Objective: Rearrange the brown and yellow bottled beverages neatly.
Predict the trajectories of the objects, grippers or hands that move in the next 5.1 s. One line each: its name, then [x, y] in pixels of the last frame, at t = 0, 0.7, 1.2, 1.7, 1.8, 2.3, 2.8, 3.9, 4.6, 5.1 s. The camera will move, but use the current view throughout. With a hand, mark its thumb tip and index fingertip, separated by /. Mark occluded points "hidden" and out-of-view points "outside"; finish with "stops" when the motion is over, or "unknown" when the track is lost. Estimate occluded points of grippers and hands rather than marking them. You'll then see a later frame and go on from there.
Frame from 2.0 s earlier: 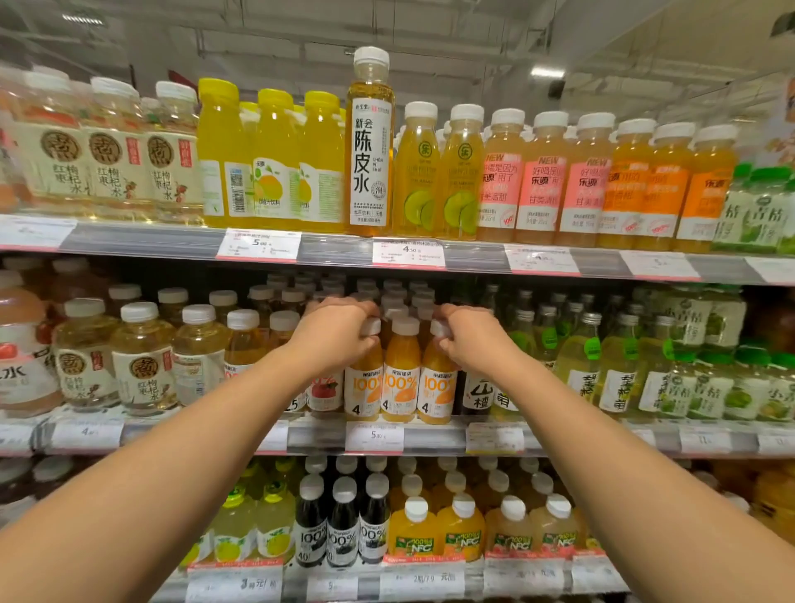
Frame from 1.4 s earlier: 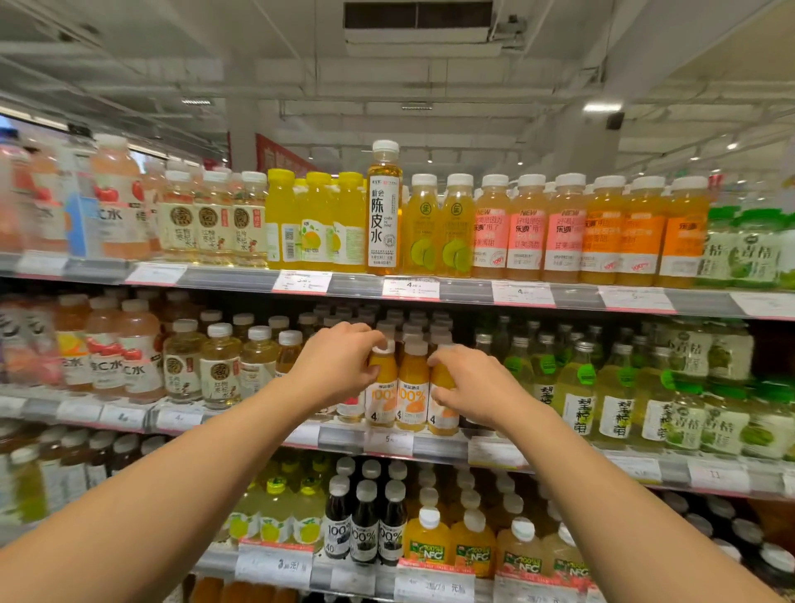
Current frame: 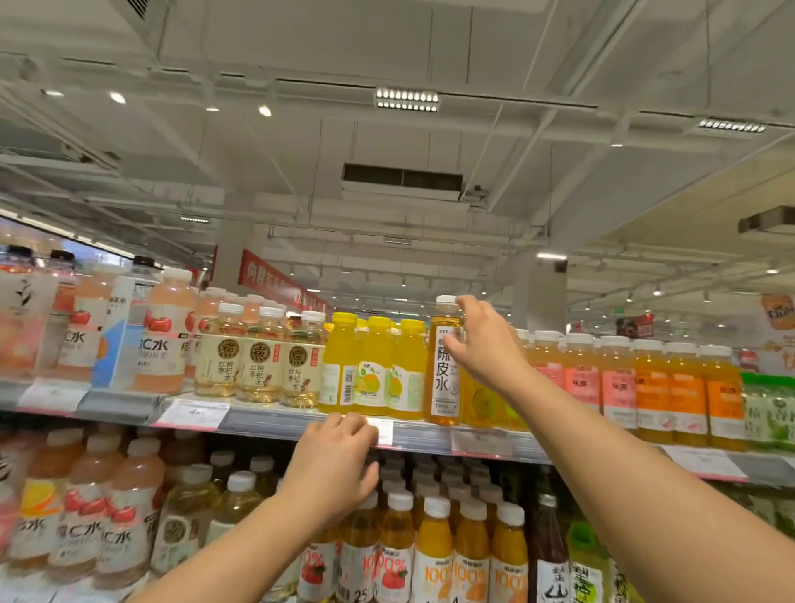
amber tangerine-peel water bottle with white label: [445, 361] [447, 361] [456, 369] [483, 435] [491, 457] [460, 584] outside outside outside outside
left hand: [383, 457]/[381, 434] [384, 461]/[377, 436] [387, 476]/[377, 443] [385, 494]/[378, 429] [386, 497]/[381, 437] outside outside outside outside outside
right hand: [447, 334]/[458, 303] [431, 331]/[457, 295] [440, 349]/[461, 301] [459, 431]/[506, 357] [469, 455]/[517, 376] [437, 562]/[481, 459] outside outside outside outside

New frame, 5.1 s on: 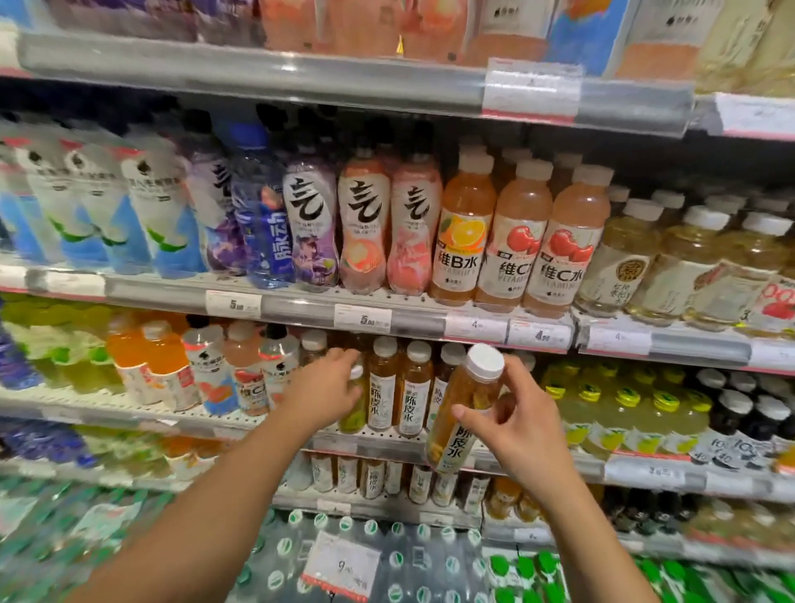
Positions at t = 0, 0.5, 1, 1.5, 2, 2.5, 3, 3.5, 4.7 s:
amber tangerine-peel water bottle with white label: [463, 408] [428, 405] [364, 408] [343, 396] [337, 394] [341, 390] [347, 380] stops
small yellow-green juice bottle with white cap: [353, 403] [348, 394] [281, 448] [229, 496] [238, 489] [261, 482] [268, 485] [278, 487] [317, 476]
left hand: [359, 387]/[357, 355] [343, 403]/[348, 380] [289, 423]/[281, 391] [233, 471]/[219, 443] [242, 466]/[232, 437] [268, 457]/[259, 427] [278, 460]/[267, 431] [288, 462]/[279, 433] [331, 449]/[323, 418]
right hand: [452, 411]/[473, 367] [414, 408]/[434, 359] [357, 406]/[380, 368] [334, 395]/[360, 361] [333, 380]/[345, 337] [342, 371]/[349, 357] [358, 356]/[374, 351] [376, 356]/[384, 362] [382, 385]/[382, 346]

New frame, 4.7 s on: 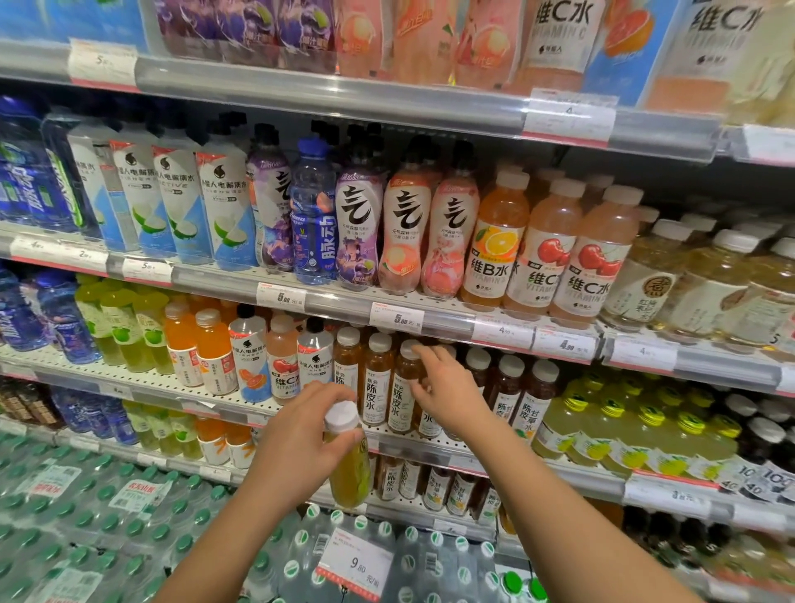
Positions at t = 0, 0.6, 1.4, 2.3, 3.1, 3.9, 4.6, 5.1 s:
small yellow-green juice bottle with white cap: [348, 456] [474, 426] [780, 416] outside outside outside outside outside
left hand: [364, 430]/[359, 401] [487, 393]/[492, 348] outside outside outside outside outside outside
right hand: [410, 381]/[411, 345] [473, 446]/[481, 390] [766, 424]/[778, 380] outside outside outside outside outside

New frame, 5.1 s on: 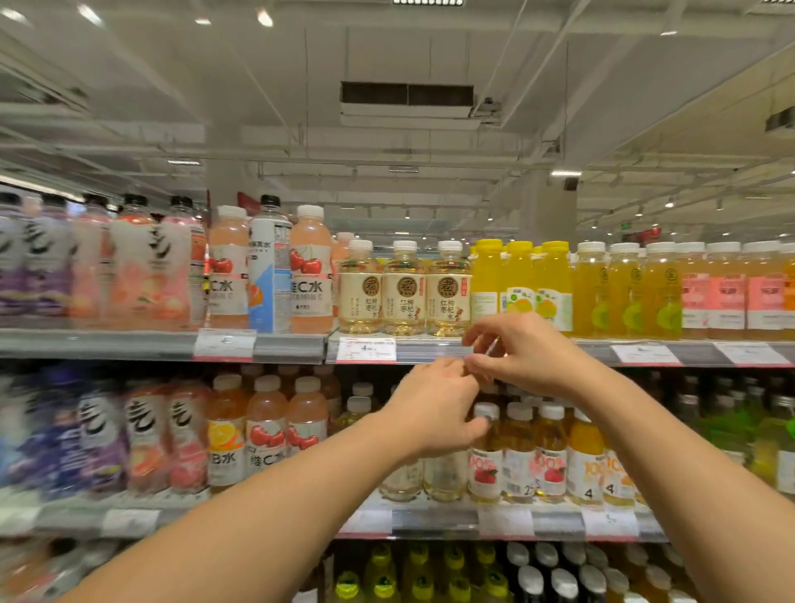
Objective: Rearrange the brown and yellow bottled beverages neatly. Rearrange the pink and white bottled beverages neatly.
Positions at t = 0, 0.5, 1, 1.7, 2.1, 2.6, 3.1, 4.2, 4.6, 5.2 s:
blue and white grapefruit electrolyte bottle with black cap: [270, 266] [270, 266] [270, 266] [271, 269] [272, 271] [246, 265] [170, 308] outside outside outside
left hand: [489, 415]/[470, 396] [271, 368]/[277, 352] [170, 368]/[179, 322] [171, 377]/[183, 338] [173, 379]/[185, 337] [172, 379]/[181, 340] [143, 395]/[167, 353] outside outside [10, 575]/[19, 568]
right hand: [464, 358]/[465, 348] [352, 335]/[356, 324] [253, 246]/[261, 206] [251, 227]/[268, 195] [241, 219]/[267, 202] [212, 239]/[246, 194] [129, 306]/[173, 242] outside outside outside

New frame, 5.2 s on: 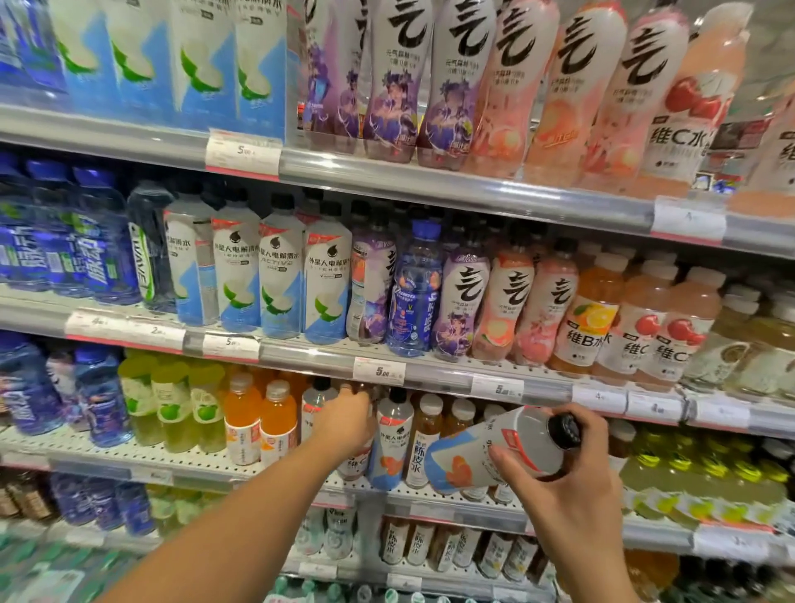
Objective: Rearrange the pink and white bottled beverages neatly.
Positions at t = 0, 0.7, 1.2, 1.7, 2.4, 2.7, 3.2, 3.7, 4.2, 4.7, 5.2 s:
blue and white grapefruit electrolyte bottle with black cap: [499, 450] [368, 446] [349, 440] [348, 438] [360, 437] stops
pink vitamin C water bottle with cherry label: [355, 448] [282, 504] [253, 509] [255, 521] [281, 511] [324, 507] [414, 505] [558, 510] [731, 462] outside outside
left hand: [369, 414]/[363, 408] [289, 467]/[290, 439] [260, 475]/[262, 441] [269, 488]/[269, 453] [303, 466]/[302, 429] [346, 463]/[343, 419] [452, 475]/[450, 418] [623, 483]/[623, 415] [702, 318]/[701, 278] [635, 284]/[627, 221] [607, 291]/[609, 231]
right hand: [495, 464]/[548, 414] [362, 451]/[391, 404] [344, 431]/[363, 404] [350, 423]/[360, 408] [358, 438]/[364, 421] [348, 503]/[361, 446] [403, 536]/[423, 464] [550, 526]/[572, 489] [740, 467]/[758, 416] outside outside

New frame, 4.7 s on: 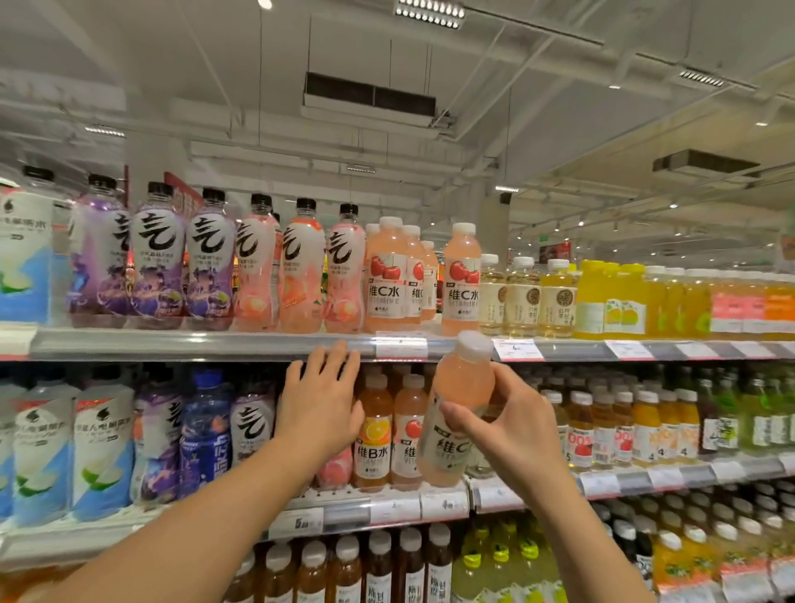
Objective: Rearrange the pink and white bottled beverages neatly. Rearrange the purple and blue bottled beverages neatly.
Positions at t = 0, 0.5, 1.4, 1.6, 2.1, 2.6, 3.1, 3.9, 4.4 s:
pink vitamin C water bottle with cherry label: [455, 409] [457, 274] [423, 276] stops
left hand: [360, 402]/[352, 353] [349, 410]/[347, 361] [344, 413]/[345, 361] [343, 413]/[344, 361] [344, 414]/[345, 361] [346, 410]/[347, 358] [350, 401]/[353, 348] [292, 459]/[289, 442] outside/[16, 476]
right hand: [440, 406]/[464, 370] [445, 274]/[468, 261] [403, 260]/[437, 238] [406, 260]/[440, 244] [413, 266]/[439, 257] [420, 265]/[434, 262] [408, 315]/[413, 289] [371, 453]/[363, 431] [141, 519]/[153, 485]

